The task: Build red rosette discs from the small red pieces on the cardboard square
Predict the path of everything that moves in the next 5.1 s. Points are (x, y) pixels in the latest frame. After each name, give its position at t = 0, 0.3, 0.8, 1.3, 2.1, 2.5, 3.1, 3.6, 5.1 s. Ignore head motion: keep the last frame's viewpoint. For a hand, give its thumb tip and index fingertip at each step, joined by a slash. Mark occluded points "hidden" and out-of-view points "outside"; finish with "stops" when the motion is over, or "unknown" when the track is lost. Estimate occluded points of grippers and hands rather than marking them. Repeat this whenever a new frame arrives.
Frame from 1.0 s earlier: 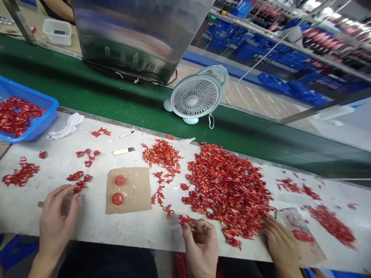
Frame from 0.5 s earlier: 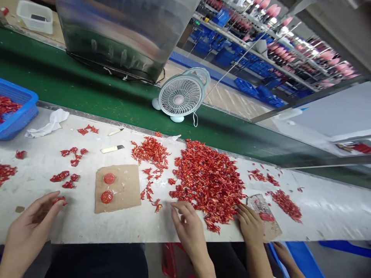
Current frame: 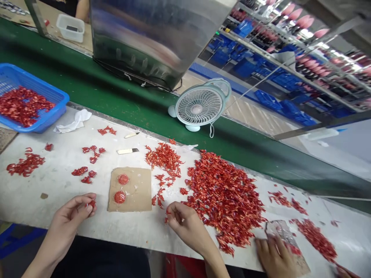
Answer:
red plastic rosette body: (92, 205) (87, 207) (89, 206) (95, 206) (106, 209) (103, 211) (104, 210) (115, 215) (184, 220)
small red plastic petal: (168, 212) (131, 207) (122, 198) (123, 202) (122, 207) (126, 204) (126, 200) (121, 213) (188, 220)
left hand: (91, 206)/(89, 202) (90, 208)/(89, 200) (90, 207)/(91, 201) (96, 206)/(98, 202) (105, 213)/(106, 204) (104, 215)/(102, 208) (104, 213)/(104, 204) (113, 219)/(114, 211) (77, 174)/(75, 165)
right hand: (170, 217)/(167, 219) (130, 205)/(132, 208) (121, 198)/(124, 203) (125, 198)/(127, 203) (124, 203)/(126, 209) (128, 200)/(130, 207) (126, 198)/(129, 204) (121, 211)/(124, 216) (183, 221)/(192, 224)

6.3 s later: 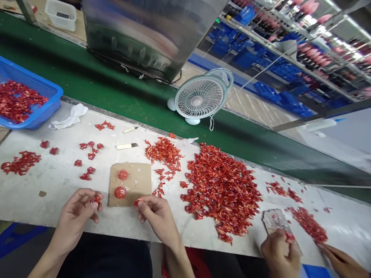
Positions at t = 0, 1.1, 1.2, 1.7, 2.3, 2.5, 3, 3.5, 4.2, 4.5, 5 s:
red plastic rosette body: (96, 200) (109, 200) (116, 201) (119, 203) (124, 202) (133, 206) (187, 205) hidden hidden hidden hidden
red plastic rosette body: (86, 177) (86, 177) (86, 177) (86, 177) (86, 177) (86, 177) (90, 174) (98, 193) (102, 195) (100, 196) (99, 200)
small red plastic petal: (137, 202) (125, 201) (122, 202) (122, 202) (126, 201) (135, 203) (188, 206) hidden hidden hidden hidden
small red plastic petal: hidden hidden hidden hidden hidden hidden hidden hidden (164, 198) (131, 197) (122, 195)
left hand: (97, 199)/(94, 196) (106, 203)/(109, 194) (113, 207)/(114, 196) (117, 210)/(117, 200) (121, 208)/(123, 200) (124, 209)/(128, 202) (87, 180)/(87, 175) (100, 194)/(98, 187) (98, 200)/(101, 186) (96, 200)/(99, 189) (97, 204)/(99, 193)
right hand: (138, 201)/(137, 206) (126, 195)/(127, 201) (124, 198)/(125, 203) (124, 198)/(124, 202) (126, 204)/(127, 202) (136, 206)/(140, 203) (188, 207)/(193, 210) (163, 200)/(160, 201) (164, 200)/(163, 205) (130, 196)/(132, 199) (121, 194)/(123, 199)

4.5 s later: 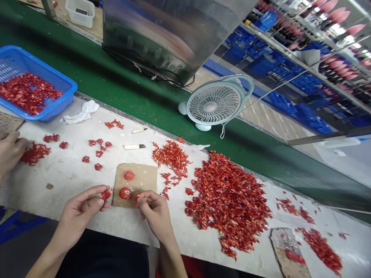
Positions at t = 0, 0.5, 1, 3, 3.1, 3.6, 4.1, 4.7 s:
red plastic rosette body: (106, 195) (105, 199) (120, 200) hidden hidden hidden hidden hidden
red plastic rosette body: (86, 159) (86, 159) (86, 159) (86, 171) (94, 180) (103, 191) (99, 191) (93, 192)
small red plastic petal: (137, 199) (128, 195) (127, 203) hidden hidden hidden hidden hidden
small red plastic petal: hidden hidden hidden hidden hidden (167, 195) (145, 201) (129, 194)
left hand: (102, 198)/(105, 187) (103, 202)/(106, 192) (117, 205)/(119, 195) (95, 173)/(87, 168) (102, 181)/(95, 177) (103, 190)/(102, 180) (100, 192)/(99, 186) (96, 192)/(93, 187)
right hand: (136, 198)/(138, 201) (127, 195)/(129, 199) (130, 198)/(130, 203) (203, 221)/(208, 226) (196, 215)/(199, 218) (170, 199)/(166, 199) (148, 197)/(143, 208) (130, 193)/(128, 199)

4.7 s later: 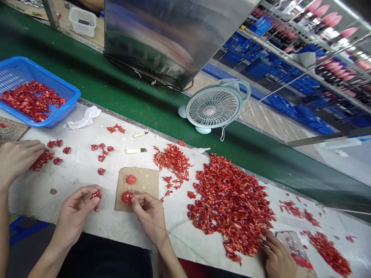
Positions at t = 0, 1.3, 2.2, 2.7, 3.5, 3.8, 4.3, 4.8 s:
red plastic rosette body: (96, 196) (131, 209) (140, 212) (188, 223) hidden hidden hidden hidden
red plastic rosette body: (101, 171) (101, 171) (101, 171) (101, 171) (99, 188) (107, 196) (111, 198) (115, 200)
small red plastic petal: (132, 198) (133, 206) (141, 210) (189, 223) hidden hidden hidden hidden
small red plastic petal: hidden hidden hidden hidden (161, 203) (155, 209) (133, 197) (130, 202)
left hand: (100, 196)/(97, 192) (127, 216)/(127, 207) (134, 221)/(135, 213) (101, 170)/(98, 160) (101, 188)/(99, 182) (108, 198)/(107, 188) (108, 202)/(113, 192) (114, 204)/(117, 194)
right hand: (133, 198)/(131, 203) (137, 205)/(133, 209) (140, 214)/(143, 213) (186, 226)/(194, 223) (165, 207)/(158, 203) (157, 207)/(152, 212) (133, 196)/(134, 202) (131, 200)/(131, 205)

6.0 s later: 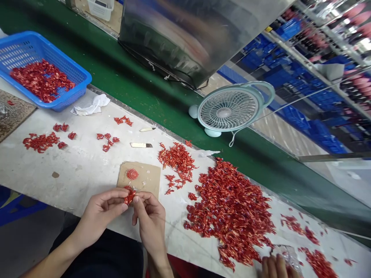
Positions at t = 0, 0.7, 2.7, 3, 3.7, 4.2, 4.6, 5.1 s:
red plastic rosette body: (128, 198) (137, 201) hidden hidden hidden hidden hidden hidden
red plastic rosette body: hidden hidden hidden hidden (102, 170) (120, 192) (121, 199) (113, 203)
cluster of red rosette bodies: (108, 141) (108, 141) hidden hidden (99, 166) stops
small red plastic petal: (132, 197) (139, 200) hidden hidden hidden hidden hidden hidden
small red plastic petal: hidden hidden hidden hidden hidden (168, 175) (169, 179) (135, 196)
left hand: (127, 204)/(128, 195) (130, 207)/(135, 200) unknown
right hand: (136, 195)/(133, 198) (138, 205)/(138, 203) (201, 203)/(200, 191) (208, 201)/(205, 191) (176, 207)/(169, 194) (169, 179)/(167, 179) (168, 181)/(165, 185) (136, 195)/(136, 199)

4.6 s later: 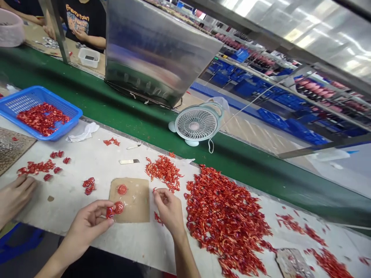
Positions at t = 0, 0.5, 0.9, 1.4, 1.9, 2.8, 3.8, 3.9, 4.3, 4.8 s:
red plastic rosette body: (110, 212) (103, 216) (97, 214) (104, 210) (116, 213) (130, 217) hidden hidden hidden hidden
red plastic rosette body: (86, 184) (86, 184) (86, 184) (86, 184) (86, 184) (86, 184) (82, 181) (85, 189) (103, 209) (99, 206)
small red plastic petal: (154, 190) (124, 209) (120, 208) (123, 212) (120, 213) (133, 216) hidden hidden hidden hidden
small red plastic petal: hidden hidden hidden hidden hidden hidden (170, 218) (163, 218) (170, 215) (124, 210)
left hand: (112, 217)/(114, 205) (101, 213)/(104, 204) (99, 214)/(102, 208) (100, 211)/(106, 202) (113, 220)/(115, 211) (127, 224)/(132, 217) (80, 181)/(79, 178) (85, 186)/(83, 183) (102, 208)/(100, 208) (98, 201)/(100, 203)
right hand: (153, 192)/(152, 197) (124, 207)/(126, 212) (121, 206)/(121, 212) (126, 207)/(127, 215) (123, 211)/(123, 218) (131, 220)/(133, 220) (178, 229)/(169, 217) (174, 226)/(165, 216) (172, 219)/(168, 214) (125, 210)/(124, 214)

